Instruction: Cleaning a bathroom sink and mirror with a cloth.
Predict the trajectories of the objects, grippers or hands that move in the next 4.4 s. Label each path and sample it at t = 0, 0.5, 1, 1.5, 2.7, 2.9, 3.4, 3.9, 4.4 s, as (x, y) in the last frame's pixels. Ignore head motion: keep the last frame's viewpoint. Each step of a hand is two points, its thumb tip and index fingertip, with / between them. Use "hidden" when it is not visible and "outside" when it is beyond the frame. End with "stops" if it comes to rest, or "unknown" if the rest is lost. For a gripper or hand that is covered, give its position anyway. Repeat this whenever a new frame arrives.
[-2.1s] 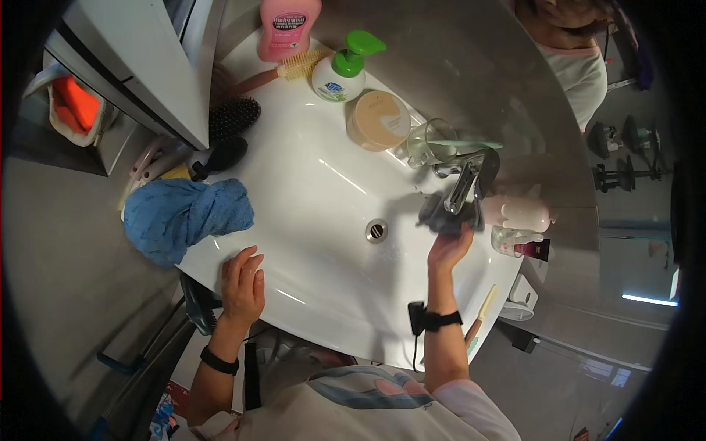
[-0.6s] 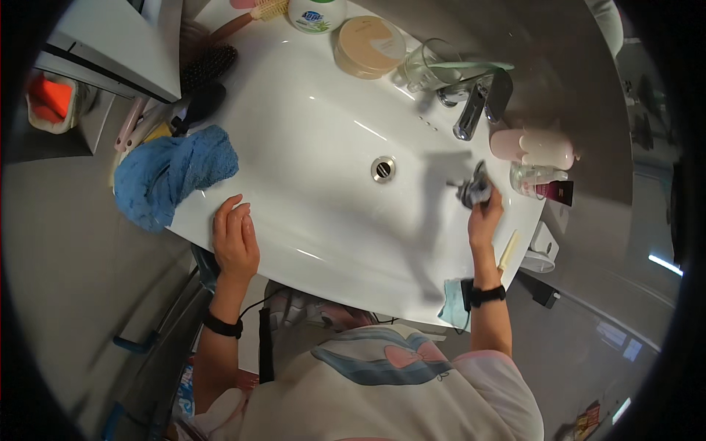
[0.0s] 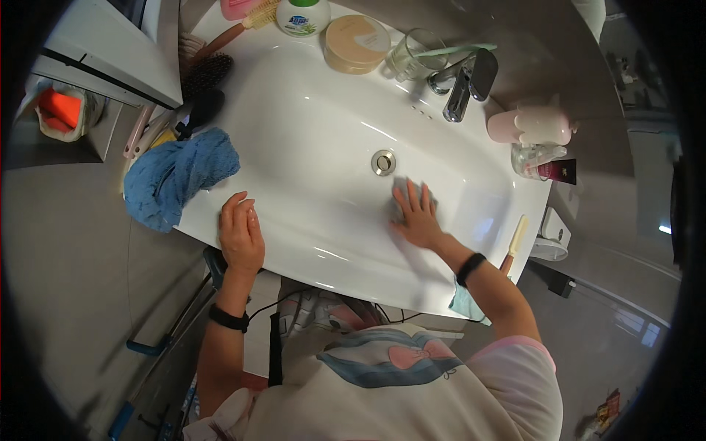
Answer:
gray cleaning cloth: (413, 203) (336, 124) (352, 215) (390, 233) (403, 258) (429, 252) (460, 185) (465, 184) (361, 123)
left hand: (250, 208)/(251, 200) (256, 209)/(256, 199) (254, 210)/(253, 202) (248, 207)/(248, 195) (240, 200)/(241, 190) (241, 200)/(244, 191) (239, 204)/(243, 199) (241, 206)/(242, 200) (227, 187)/(199, 147)
right hand: (394, 222)/(396, 189) (320, 143)/(325, 107) (344, 233)/(336, 204) (385, 247)/(378, 224) (377, 273)/(374, 250) (427, 248)/(427, 236) (433, 185)/(452, 170) (447, 181)/(467, 171) (342, 122)/(370, 108)

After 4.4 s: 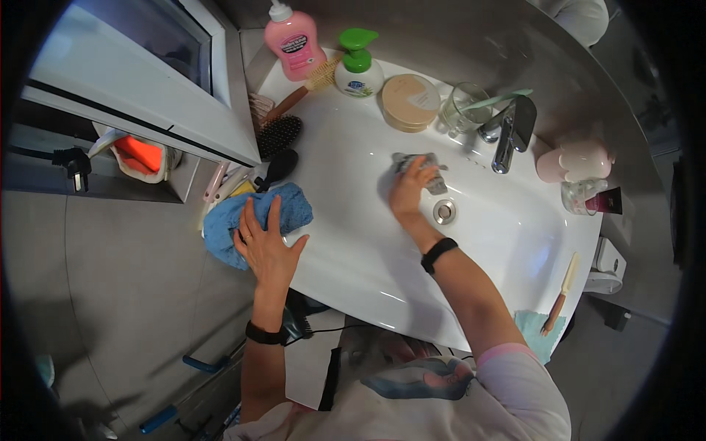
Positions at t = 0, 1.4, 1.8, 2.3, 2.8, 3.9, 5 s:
gray cleaning cloth: (420, 172) (340, 220) (374, 146) (367, 224) (481, 209) (463, 233) (473, 193)
blue towel: (256, 223) (246, 211) (245, 213) (245, 214) (250, 210) (250, 220) (250, 220)
left hand: (300, 234)/(275, 198) (271, 215)/(245, 192) (272, 214)/(246, 191) (272, 214)/(247, 191) (274, 210)/(249, 187) (455, 208)/(467, 206) (457, 155)/(472, 165)
right hand: (403, 172)/(428, 157) (341, 244)/(324, 229) (379, 169)/(366, 152) (367, 246)/(359, 225) (455, 223)/(464, 198) (512, 192)/(508, 186) (526, 138)/(523, 142)

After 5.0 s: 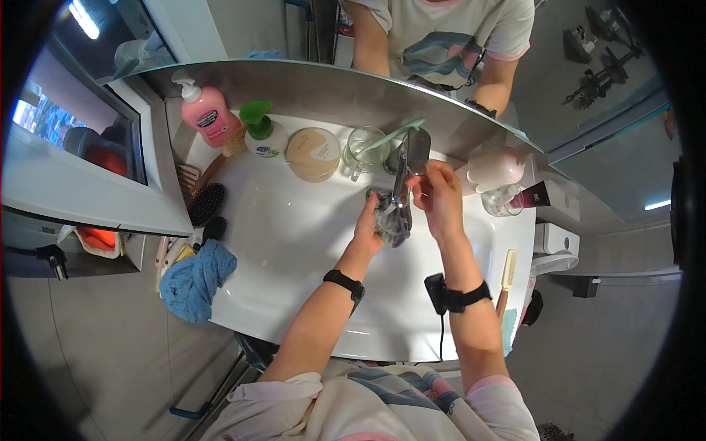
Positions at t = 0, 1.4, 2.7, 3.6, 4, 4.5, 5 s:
gray cleaning cloth: (393, 220) (374, 214) (367, 220) (376, 224) (384, 225) (383, 217) (369, 231)
left hand: (371, 190)/(388, 194) (357, 201)/(367, 209) (361, 212)/(373, 207) (354, 203)/(365, 213) (399, 218)/(389, 207) (388, 194)/(390, 199) (370, 208)/(367, 207)
right hand: (427, 165)/(425, 169) (390, 213)/(386, 204) (365, 218)/(375, 217) (386, 200)/(382, 211) (405, 196)/(385, 200) (412, 205)/(417, 167) (408, 227)/(412, 210)

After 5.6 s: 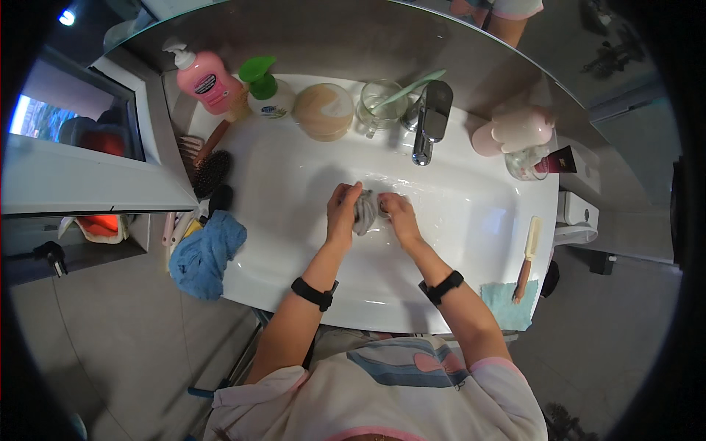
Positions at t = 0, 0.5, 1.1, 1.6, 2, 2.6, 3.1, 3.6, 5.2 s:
gray cleaning cloth: (365, 211) (375, 213) (380, 244) (405, 231) (392, 207) (403, 239) (390, 226) (385, 210) (380, 218)
metal drain stopper: (384, 205) (405, 207) (405, 207) hidden hidden hidden hidden hidden hidden
left hand: (360, 186)/(360, 187) (367, 183)/(359, 184) (364, 209)/(384, 209) (417, 261)/(413, 252) (413, 226)/(402, 208) (400, 265)/(399, 265) (412, 238)/(408, 221) (396, 221)/(386, 205) (392, 229)/(378, 217)
right hand: (388, 197)/(382, 197) (390, 210)/(377, 207) (389, 218)/(393, 223) (403, 195)/(387, 203) (406, 182)/(394, 187) (392, 220)/(375, 208) (420, 173)/(401, 195) (421, 183)/(405, 195) (405, 179)/(397, 192)

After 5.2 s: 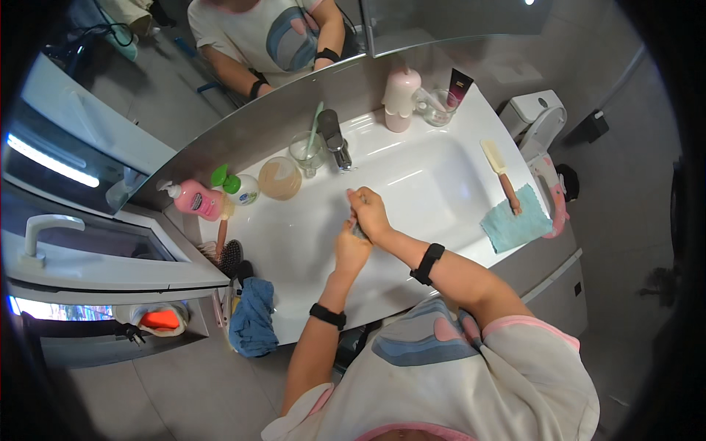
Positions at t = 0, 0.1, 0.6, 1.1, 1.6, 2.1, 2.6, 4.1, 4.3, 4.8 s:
gray cleaning cloth: (356, 226) (356, 220) (372, 223) (372, 219) (346, 212) (349, 211) (357, 233) (368, 223) (378, 221) (373, 135)
left hand: (371, 228)/(357, 226) (372, 233)/(356, 230) (344, 228)/(351, 230) (361, 221)/(357, 221) (298, 211)/(302, 205) (329, 204)/(328, 204) (295, 231)/(306, 227) (359, 216)/(352, 217) (383, 229)/(371, 215) (385, 266)/(378, 253)
right hand: (353, 188)/(357, 201) (348, 206)/(357, 202) (378, 197)/(370, 197) (385, 200)/(372, 191) (413, 208)/(412, 199) (366, 220)/(363, 204) (403, 212)/(390, 210) (370, 217)/(368, 220) (383, 209)/(384, 205) (368, 158)/(359, 137)

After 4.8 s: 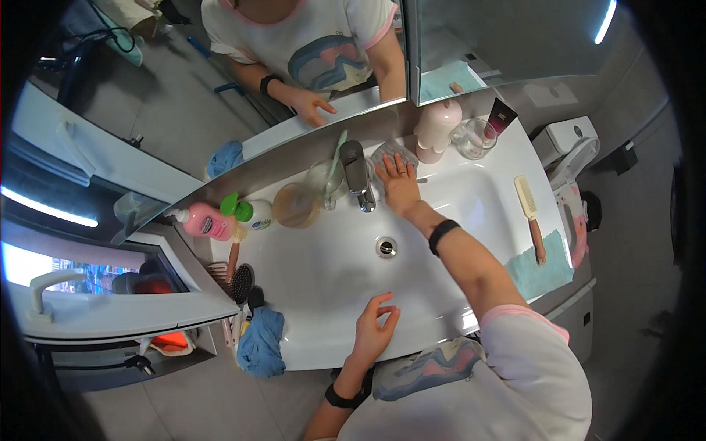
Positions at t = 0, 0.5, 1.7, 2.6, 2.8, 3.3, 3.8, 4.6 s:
gray cleaning cloth: (393, 160) (442, 217) (415, 268) (380, 287) (388, 299) (395, 318) (407, 317) (406, 252)
left hand: (396, 309)/(390, 294) (385, 311)/(380, 299) (353, 332)/(348, 321) (352, 281)/(378, 270) (392, 303)/(400, 287) (417, 319)/(417, 314) (433, 312)/(426, 292) (406, 254)/(399, 255)
right hand: (386, 185)/(377, 162) (430, 236)/(435, 211) (415, 293)/(407, 269) (384, 283)/(377, 262) (395, 288)/(386, 265) (382, 305)/(365, 299) (381, 267)/(381, 286) (402, 211)/(399, 228)

